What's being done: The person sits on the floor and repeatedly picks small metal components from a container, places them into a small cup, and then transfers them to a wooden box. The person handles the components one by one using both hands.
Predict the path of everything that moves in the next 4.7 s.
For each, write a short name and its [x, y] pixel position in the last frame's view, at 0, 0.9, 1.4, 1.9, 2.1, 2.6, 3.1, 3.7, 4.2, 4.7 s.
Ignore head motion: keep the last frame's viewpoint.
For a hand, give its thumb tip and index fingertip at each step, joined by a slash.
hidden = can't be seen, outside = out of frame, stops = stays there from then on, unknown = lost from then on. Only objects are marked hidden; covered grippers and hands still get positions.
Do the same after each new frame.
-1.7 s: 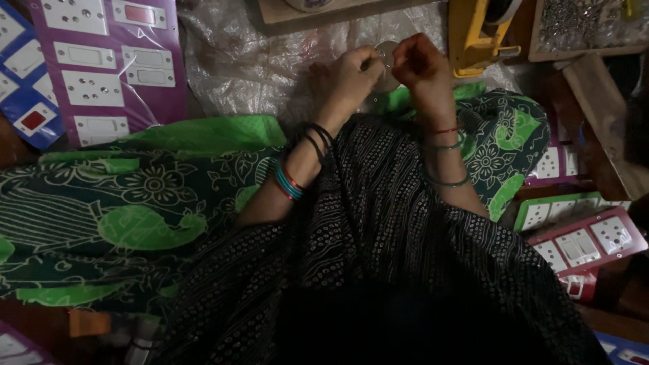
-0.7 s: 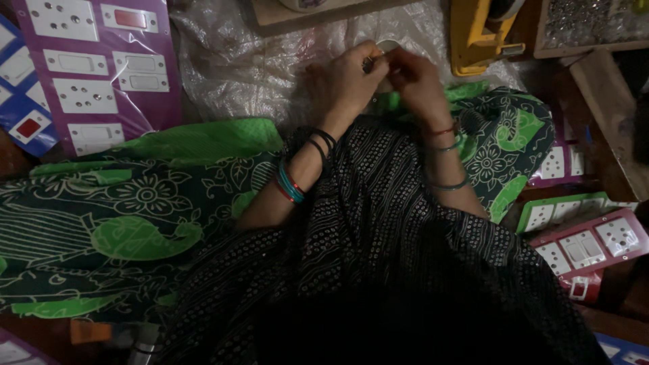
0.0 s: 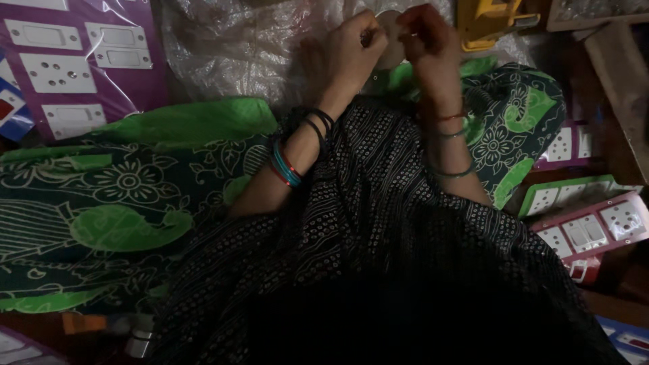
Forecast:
handful of small metal screws: [367, 38] [350, 28] [354, 32] [357, 35] [358, 35] hidden hidden [361, 34] [368, 37] [360, 33]
left hand: [383, 30]/[376, 31] [368, 19]/[373, 28] [347, 7]/[353, 15] [373, 29]/[378, 37] [379, 28]/[382, 36] [362, 3]/[382, 19] [373, 16]/[381, 41] [385, 26]/[384, 30] [389, 33]/[385, 38] [379, 19]/[376, 26]
right hand: [410, 45]/[402, 32] [353, 65]/[368, 72] [373, 59]/[377, 57] [378, 42]/[377, 29] [375, 40]/[374, 32] [374, 46]/[373, 37] [384, 33]/[383, 37] [391, 22]/[391, 25] [389, 19]/[396, 11] [385, 31]/[383, 16]

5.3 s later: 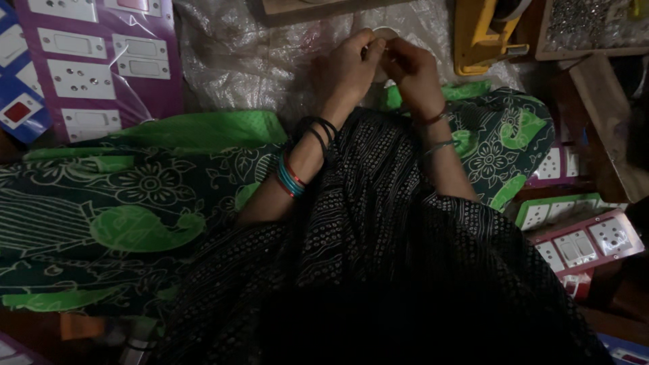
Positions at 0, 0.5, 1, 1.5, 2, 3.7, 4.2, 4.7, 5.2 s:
handful of small metal screws: [365, 52] [363, 52] hidden hidden hidden [340, 51] [345, 47] [339, 45] [333, 48]
left hand: [380, 42]/[374, 48] [380, 40]/[377, 46] [370, 25]/[370, 36] [369, 25]/[372, 41] [382, 31]/[379, 25] [333, 19]/[348, 34] [335, 20]/[349, 26] [331, 19]/[345, 26] [331, 12]/[333, 26]
right hand: [386, 53]/[384, 40] [394, 48]/[390, 36] [371, 38]/[370, 25] [386, 46]/[385, 40] [363, 69]/[365, 62] [481, 20]/[480, 15] outside outside [351, 67]/[358, 63]

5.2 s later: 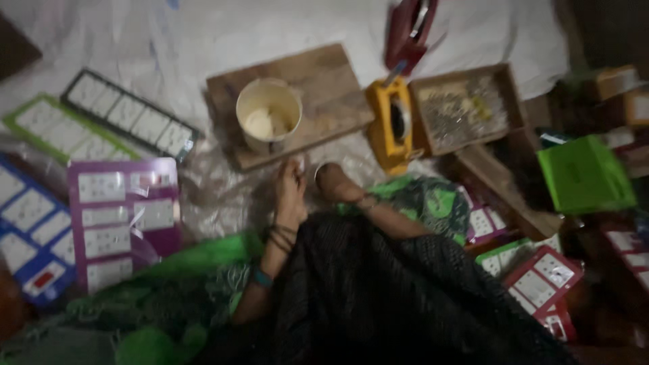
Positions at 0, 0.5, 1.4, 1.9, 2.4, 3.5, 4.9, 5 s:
handful of small metal screws: [298, 174] [295, 175] [299, 178] [303, 179] [304, 180] [306, 191] [312, 186] [312, 186]
left hand: [292, 153]/[295, 161] [288, 149]/[297, 154] [295, 152]/[303, 158] [299, 154]/[309, 158] [299, 156]/[309, 159] [317, 162]/[314, 166] [317, 162]/[326, 157] [316, 161]/[327, 157]
right hand: [315, 184]/[319, 180] [320, 201]/[319, 198] [317, 201]/[321, 191] [320, 199]/[328, 195] [317, 193]/[327, 191] [325, 198]/[326, 183] [319, 205]/[328, 196] [319, 203]/[326, 195]

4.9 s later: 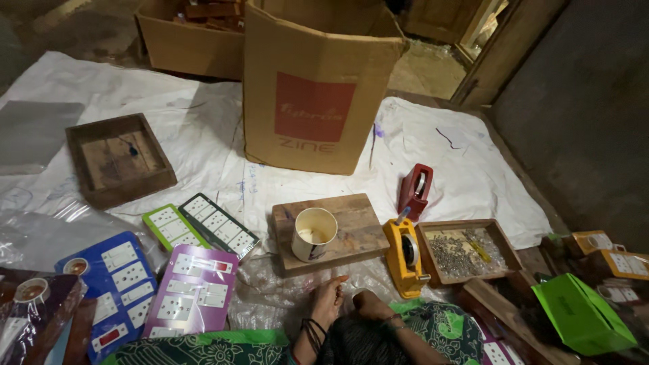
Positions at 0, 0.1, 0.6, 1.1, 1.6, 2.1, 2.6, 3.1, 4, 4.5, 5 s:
left hand: [343, 271]/[351, 269] [343, 271]/[352, 269] [344, 272]/[351, 269] [371, 276]/[368, 287] [375, 274]/[374, 284] [382, 277]/[379, 285] [363, 291]/[361, 296] [369, 292]/[365, 297] [369, 286]/[372, 300] [361, 280]/[372, 290] [382, 290]/[373, 280]
right hand: [341, 314]/[350, 308] [342, 312]/[349, 307] [350, 303]/[348, 300] [360, 276]/[356, 275] [375, 277]/[373, 272] [381, 282]/[374, 277] [371, 291]/[366, 285] [378, 293]/[373, 283] [376, 293]/[373, 291] [364, 303]/[367, 298] [372, 297]/[370, 290]

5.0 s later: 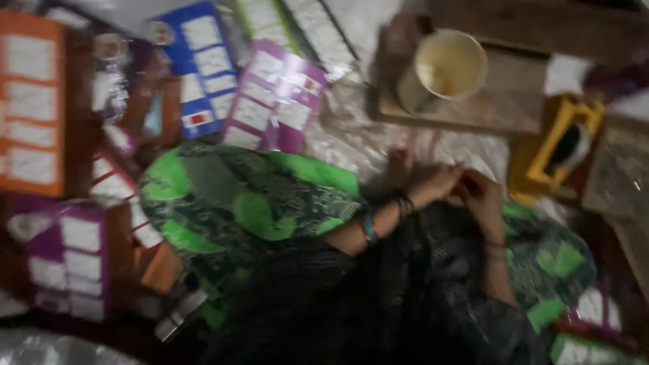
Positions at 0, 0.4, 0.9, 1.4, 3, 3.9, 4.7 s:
left hand: [472, 180]/[467, 164] [462, 168]/[465, 171] [471, 175]/[475, 173] [460, 172]/[458, 176] [459, 164]/[462, 158] [463, 176]/[465, 183] [455, 176]/[452, 183]
right hand: [455, 183]/[456, 174] [472, 175]/[470, 179] [477, 175]/[485, 167] [464, 184]/[476, 168] [442, 194]/[440, 180] [468, 179]/[472, 179] [478, 184]/[475, 180]

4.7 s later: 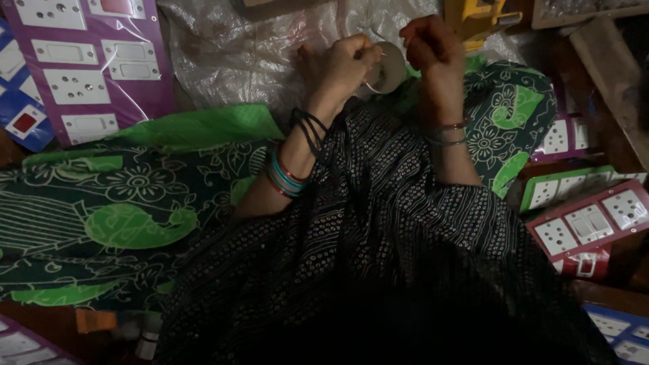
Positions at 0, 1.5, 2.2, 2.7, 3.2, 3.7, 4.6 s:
small paper cup: [385, 68] [385, 68] [385, 68] [385, 68] [385, 68] [385, 68] [371, 52]
left hand: [382, 48]/[382, 58] [358, 24]/[361, 44] [364, 30]/[366, 55] [354, 31]/[362, 42] [356, 34]/[366, 42] [386, 36]/[386, 55] outside
right hand: [408, 47]/[403, 43] [364, 72]/[370, 60] [366, 76]/[373, 80] [376, 41]/[381, 36] [408, 26]/[408, 21] [383, 51]/[383, 46] [368, 11]/[361, 7]

